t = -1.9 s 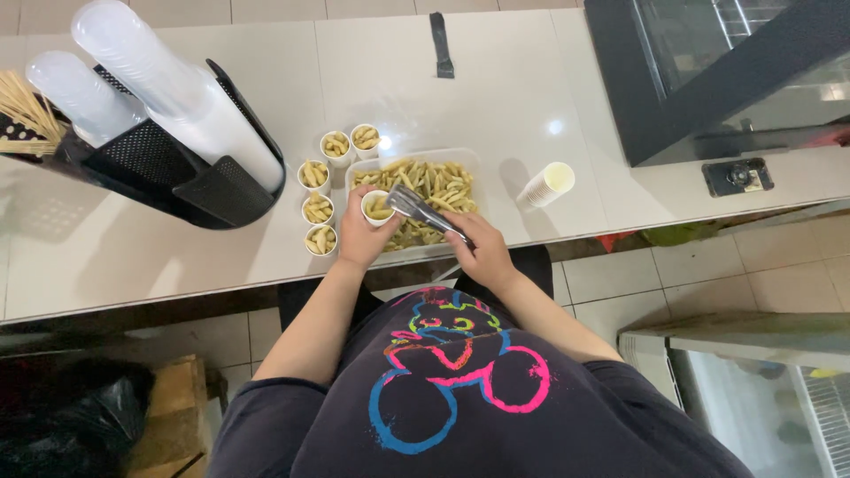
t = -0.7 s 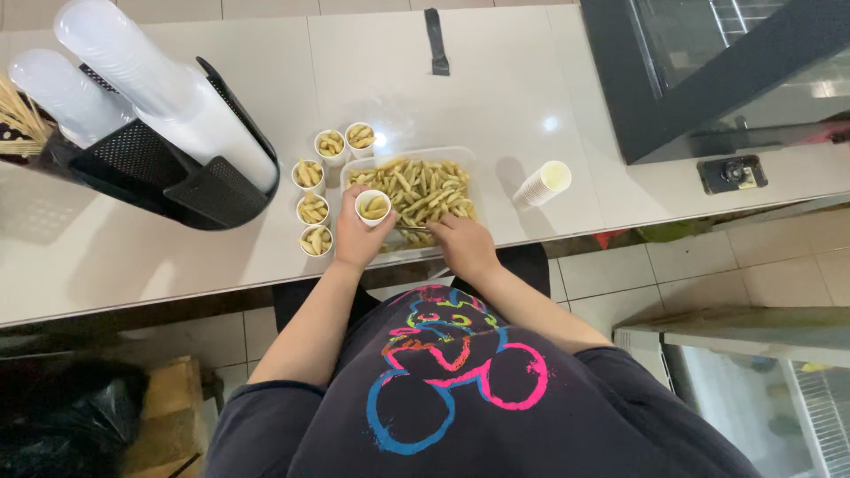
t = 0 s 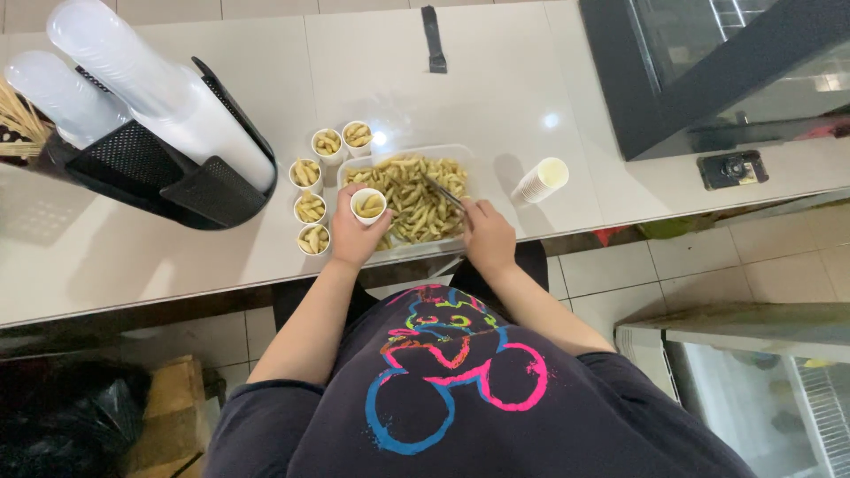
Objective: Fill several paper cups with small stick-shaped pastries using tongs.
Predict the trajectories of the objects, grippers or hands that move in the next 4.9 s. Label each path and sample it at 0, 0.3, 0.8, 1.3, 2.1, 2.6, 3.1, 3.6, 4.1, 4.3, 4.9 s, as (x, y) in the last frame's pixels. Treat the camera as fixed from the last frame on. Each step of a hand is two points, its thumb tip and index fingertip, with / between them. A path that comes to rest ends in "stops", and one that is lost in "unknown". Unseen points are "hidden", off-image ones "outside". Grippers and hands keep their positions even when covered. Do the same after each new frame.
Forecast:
metal tongs: (449, 197) (475, 183) (461, 186) (465, 182) (447, 201) (458, 199) (475, 180) (425, 210) (473, 203) (468, 213) (440, 197)
right hand: (464, 217)/(462, 201) (486, 202)/(489, 190) (474, 211)/(478, 191) (477, 205)/(481, 189) (468, 216)/(467, 204) (466, 214)/(469, 212) (483, 196)/(488, 194) (437, 227)/(439, 215) (485, 209)/(493, 211) (473, 215)/(476, 214) (453, 207)/(459, 204)

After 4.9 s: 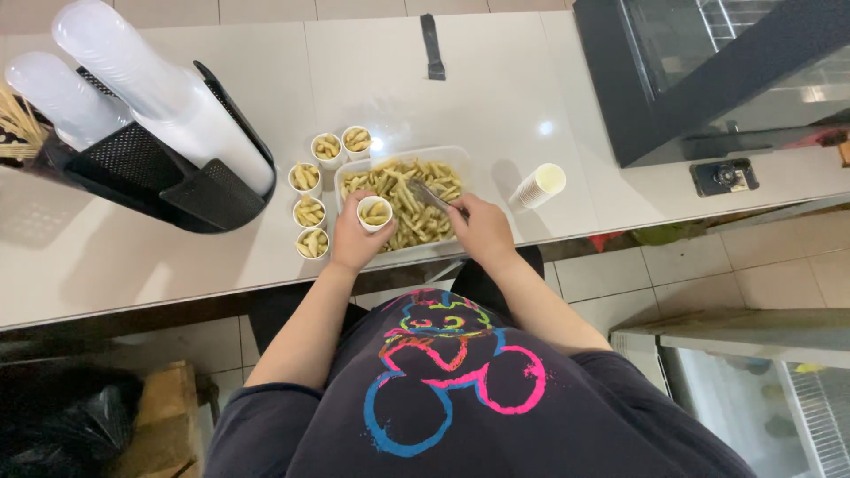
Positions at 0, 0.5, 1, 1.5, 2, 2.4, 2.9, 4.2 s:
metal tongs: (437, 200) (434, 207) (462, 203) (473, 221) (467, 234) (464, 223) (466, 190) (437, 187)
right hand: (450, 210)/(456, 207) (446, 216)/(450, 211) (472, 209)/(477, 208) (484, 221)/(492, 224) (471, 229)/(475, 232) (475, 217)/(476, 226) (479, 195)/(484, 195) (451, 204)/(456, 195)

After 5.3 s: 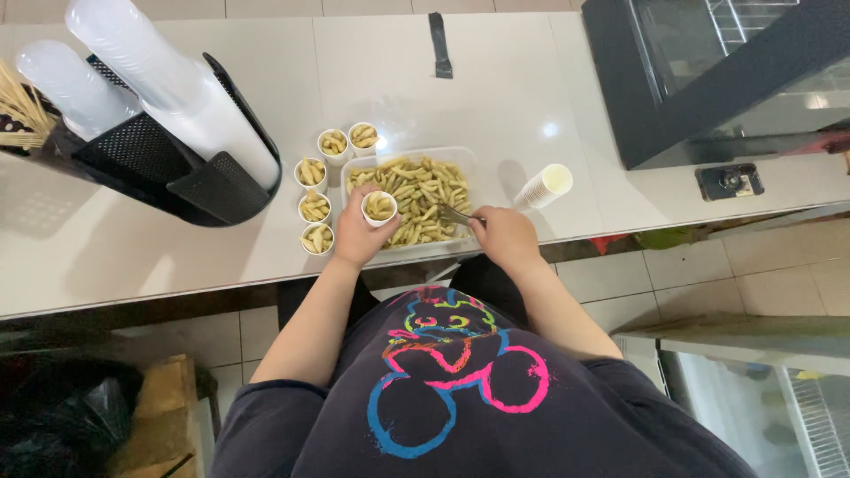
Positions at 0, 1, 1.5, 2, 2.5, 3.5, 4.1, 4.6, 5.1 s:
metal tongs: (460, 218) (442, 208) (427, 207) (477, 199) (465, 231) (442, 221) (469, 189) (449, 198) (478, 208)
right hand: (471, 221)/(475, 220) (454, 218)/(455, 208) (455, 217)/(451, 205) (488, 200)/(490, 195) (478, 224)/(483, 225) (456, 217)/(451, 225) (492, 193)/(485, 199) (459, 214)/(463, 209) (488, 216)/(498, 216)

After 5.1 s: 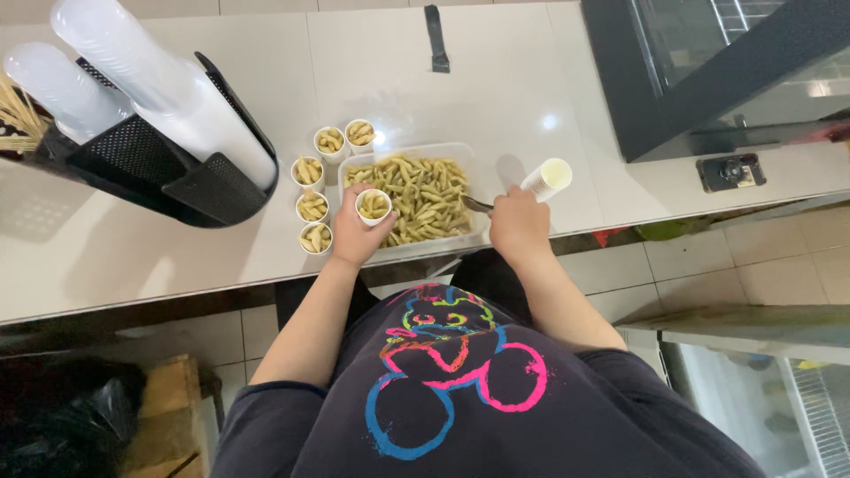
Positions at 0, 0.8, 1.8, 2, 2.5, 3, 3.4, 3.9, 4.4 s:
metal tongs: (478, 206) (466, 227) (433, 228) (433, 226) (437, 205) (469, 187) (481, 182) (464, 169) (448, 184)
right hand: (488, 214)/(498, 213) (491, 222)/(488, 227) (434, 221)/(439, 226) (438, 218)/(440, 229) (452, 201)/(453, 218) (492, 193)/(492, 208) (491, 201)/(499, 192) (477, 188)/(481, 181) (465, 202)/(463, 188)

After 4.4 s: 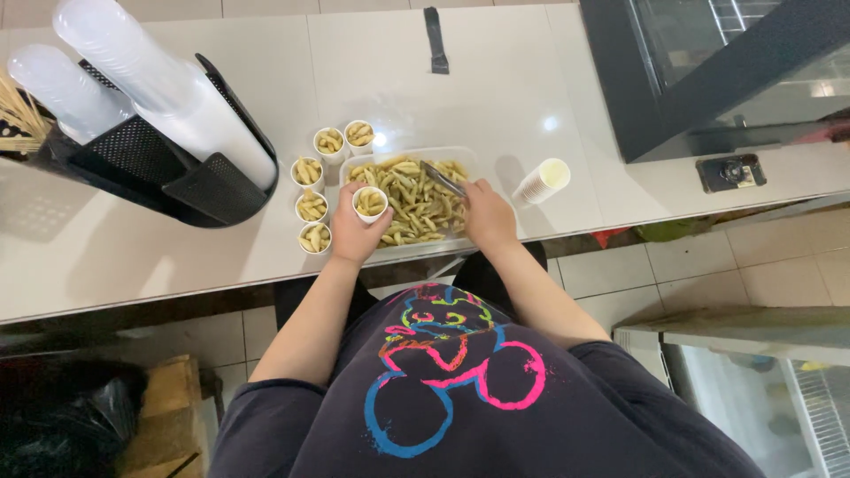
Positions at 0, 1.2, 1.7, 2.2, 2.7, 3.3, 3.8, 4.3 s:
white paper cup of pastries: (369, 204) (371, 205) (373, 207) (369, 206) (365, 222) (374, 226) (377, 227) (381, 225)
metal tongs: (448, 183) (444, 184) (412, 202) (469, 187) (454, 204) (446, 222) (427, 224) (438, 207)
left hand: (390, 209)/(363, 187) (392, 211)/(366, 188) (397, 213)/(369, 184) (393, 211)/(366, 191) (390, 227)/(364, 204) (397, 230)/(370, 208) stops
right hand: (465, 201)/(463, 187) (466, 202)/(464, 193) (438, 220)/(432, 201) (483, 205)/(487, 192) (476, 216)/(471, 204) (469, 232)/(468, 235) (432, 223)/(429, 218) (450, 203)/(449, 214)

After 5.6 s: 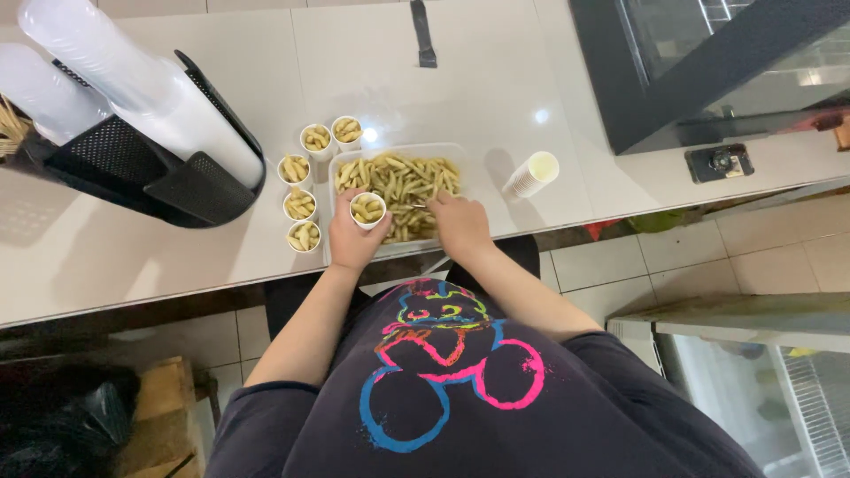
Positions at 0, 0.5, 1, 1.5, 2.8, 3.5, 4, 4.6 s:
metal tongs: (425, 206) (461, 168) (430, 205) (452, 196) (419, 192) (422, 188) (420, 199) (419, 204)
right hand: (443, 217)/(437, 211) (478, 184)/(478, 175) (442, 219)/(436, 209) (474, 209)/(471, 202) (437, 202)/(437, 198) (450, 204)/(446, 191) (447, 217)/(441, 203) (447, 218)/(440, 204)

